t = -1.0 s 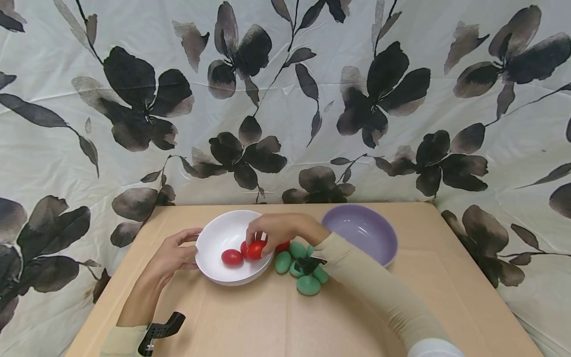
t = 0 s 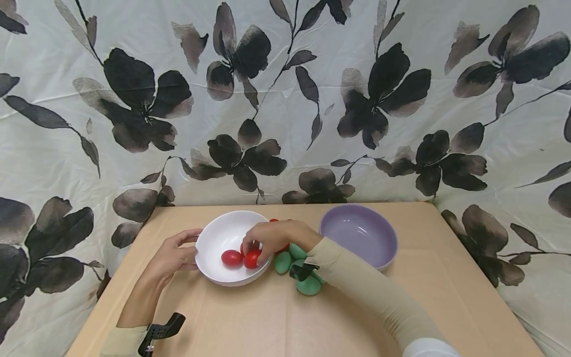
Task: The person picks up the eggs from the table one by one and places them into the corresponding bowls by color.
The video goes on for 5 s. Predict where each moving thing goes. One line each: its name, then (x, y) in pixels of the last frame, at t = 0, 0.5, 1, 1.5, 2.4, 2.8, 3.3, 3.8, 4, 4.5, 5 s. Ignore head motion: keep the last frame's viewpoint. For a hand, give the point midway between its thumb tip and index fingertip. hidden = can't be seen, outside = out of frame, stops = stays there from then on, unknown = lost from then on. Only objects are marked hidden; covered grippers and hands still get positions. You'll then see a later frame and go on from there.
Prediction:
right hand: (249, 263) (251, 262) (251, 264) (253, 252) (268, 226) (271, 222) (274, 222) (272, 224) (272, 226) (268, 230) (267, 227)

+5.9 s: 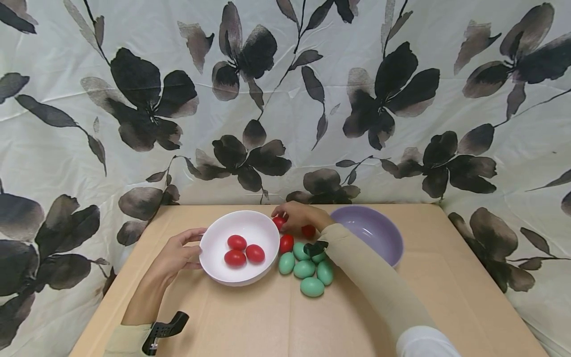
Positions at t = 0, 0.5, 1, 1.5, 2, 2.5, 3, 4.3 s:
red egg: (279, 222) (283, 218) (285, 214) (287, 212) (286, 213) (280, 218) (272, 225) (260, 238)
right hand: (275, 226) (279, 222) (283, 217) (284, 214) (282, 216) (277, 221) (270, 229) (256, 243)

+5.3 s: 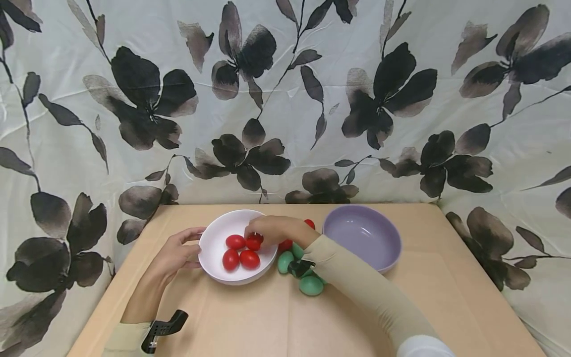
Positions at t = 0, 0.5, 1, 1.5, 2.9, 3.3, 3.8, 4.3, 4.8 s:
right hand: (251, 249) (253, 243) (263, 232) (276, 227) (302, 228) stops

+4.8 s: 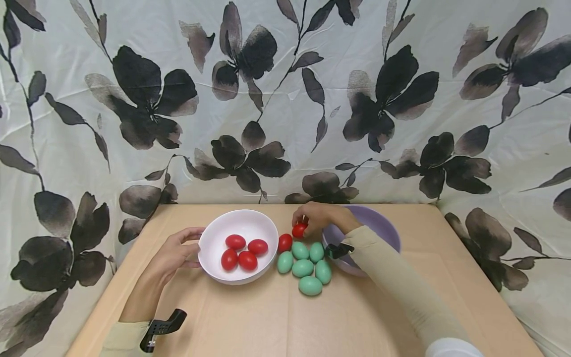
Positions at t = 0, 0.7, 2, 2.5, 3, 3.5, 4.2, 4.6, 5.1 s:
red egg: (299, 230) (295, 232) (286, 231) (280, 235) (272, 239) (263, 244) (257, 252) (257, 256) (257, 257)
right hand: (298, 233) (293, 234) (284, 234) (276, 239) (267, 243) (260, 248) (253, 258) (252, 261) (255, 251)

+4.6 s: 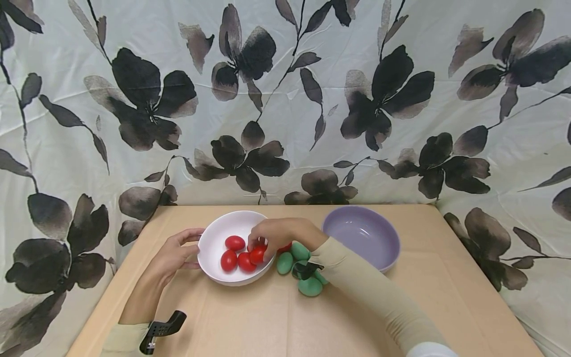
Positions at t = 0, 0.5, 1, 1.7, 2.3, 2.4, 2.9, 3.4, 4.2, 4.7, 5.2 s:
red egg: (285, 247) (285, 247) (285, 247) (285, 247) (285, 247) (285, 247) (284, 240) (283, 237) (287, 233) (288, 227) (291, 222)
right hand: (255, 259) (257, 249) (271, 230) (286, 226) (285, 235) (285, 236) (283, 242) (279, 242) (284, 235) (285, 230) (287, 225)

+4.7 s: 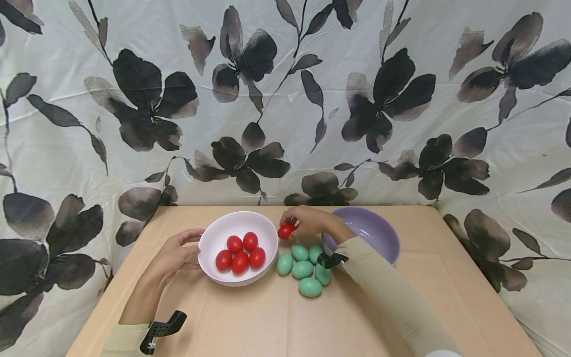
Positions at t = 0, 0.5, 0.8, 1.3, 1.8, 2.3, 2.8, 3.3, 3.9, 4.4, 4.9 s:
red egg: (286, 231) (288, 226) (288, 224) (282, 222) (273, 226) (267, 234) (262, 244) (260, 245) (261, 242) (264, 247) (267, 247)
right hand: (284, 234) (286, 229) (286, 226) (280, 224) (271, 229) (264, 238) (259, 246) (258, 249) (260, 248) (259, 249) (264, 237)

